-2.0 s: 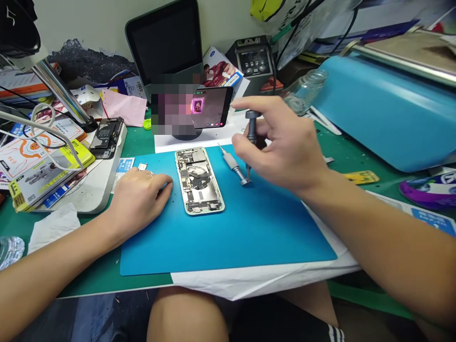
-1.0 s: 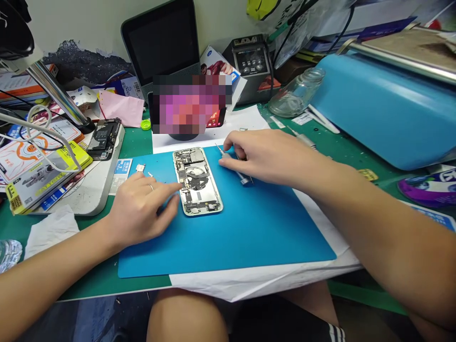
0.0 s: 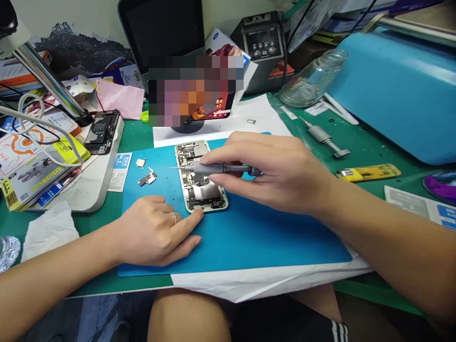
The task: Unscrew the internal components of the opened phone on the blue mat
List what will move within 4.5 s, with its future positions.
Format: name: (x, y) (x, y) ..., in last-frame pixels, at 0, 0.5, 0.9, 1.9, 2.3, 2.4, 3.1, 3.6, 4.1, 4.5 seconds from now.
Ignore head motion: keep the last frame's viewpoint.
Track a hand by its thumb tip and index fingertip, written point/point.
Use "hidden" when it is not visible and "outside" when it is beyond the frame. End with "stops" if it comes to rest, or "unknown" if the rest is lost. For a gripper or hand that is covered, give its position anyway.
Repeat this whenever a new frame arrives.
light gray precision screwdriver: (217, 168) (214, 176) (218, 166) (227, 151) (226, 154) (227, 155) (227, 157) (223, 162) stops
left hand: (197, 234)/(202, 215) (180, 187)/(182, 183) (164, 185)/(178, 175) (179, 188)/(182, 175) (180, 188)/(184, 180) (180, 188)/(184, 181) (180, 189)/(181, 190) stops
right hand: (210, 175)/(197, 171) (205, 183)/(209, 173) (205, 178)/(205, 155) (218, 156)/(228, 138) (217, 162)/(227, 139) (216, 163)/(226, 139) (216, 167)/(226, 140) (213, 172)/(218, 145) stops

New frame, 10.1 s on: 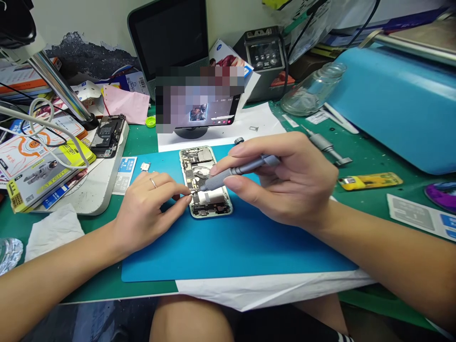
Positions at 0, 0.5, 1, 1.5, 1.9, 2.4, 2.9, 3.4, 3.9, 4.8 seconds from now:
light gray precision screwdriver: (235, 172) (236, 172) (247, 161) (255, 156) (259, 155) (256, 156) (260, 156) (244, 165) (222, 181) (216, 191)
left hand: (188, 196)/(189, 196) (189, 197)/(189, 195) (189, 197)/(188, 192) (201, 229)/(203, 220) (203, 237)/(204, 219) stops
right hand: (220, 183)/(230, 157) (220, 183)/(231, 158) (228, 172)/(270, 123) (233, 166)/(275, 119) (239, 164)/(286, 117) (235, 169)/(288, 118) (238, 168)/(279, 122) (228, 176)/(260, 127) (213, 190)/(213, 160) (210, 202)/(198, 175)

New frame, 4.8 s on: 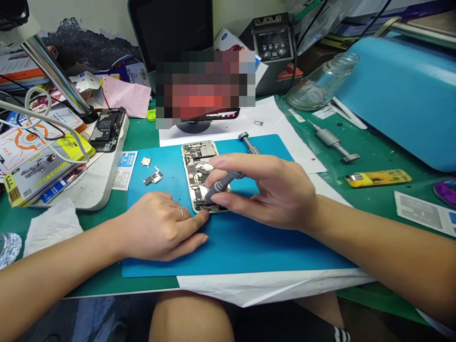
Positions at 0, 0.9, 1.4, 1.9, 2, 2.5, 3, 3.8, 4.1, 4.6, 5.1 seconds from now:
light gray precision screwdriver: (221, 185) (213, 196) stops
right hand: (214, 197)/(203, 168) (216, 204)/(196, 182) (216, 203)/(195, 182) (218, 206)/(197, 182) (221, 199)/(197, 181) (217, 207)/(197, 184) (218, 201)/(200, 188) (219, 202)/(196, 188) (217, 204)/(196, 188) stops

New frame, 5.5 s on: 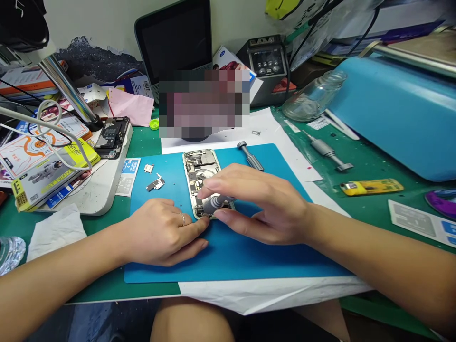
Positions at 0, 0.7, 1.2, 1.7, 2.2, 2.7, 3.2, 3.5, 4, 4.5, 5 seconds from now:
right hand: (216, 212)/(203, 197) (217, 211)/(200, 190) (217, 212)/(198, 191) (217, 205)/(199, 187) (218, 207)/(200, 190) (217, 208)/(200, 192) (214, 213)/(196, 193) (218, 207)/(194, 191) (219, 208)/(196, 193) (219, 207)/(195, 195) (217, 208)/(197, 185)

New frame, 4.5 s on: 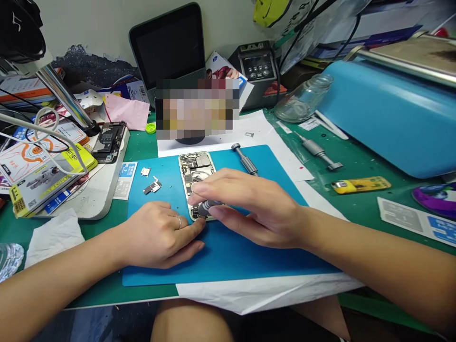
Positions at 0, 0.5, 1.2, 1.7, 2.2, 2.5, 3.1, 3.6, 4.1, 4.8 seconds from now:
light gray precision screwdriver: (207, 207) (207, 205) (209, 205) (210, 202) (208, 204) (209, 202) (208, 206) (206, 207) (207, 205) (217, 180)
right hand: (213, 209)/(187, 198) (211, 211)/(189, 189) (213, 209)/(194, 193) (211, 210)/(193, 192) (211, 212)/(193, 196) (210, 212)/(191, 191) (211, 211)/(190, 194) (211, 210)/(188, 199) (205, 213)/(187, 197) (236, 162)/(228, 171)

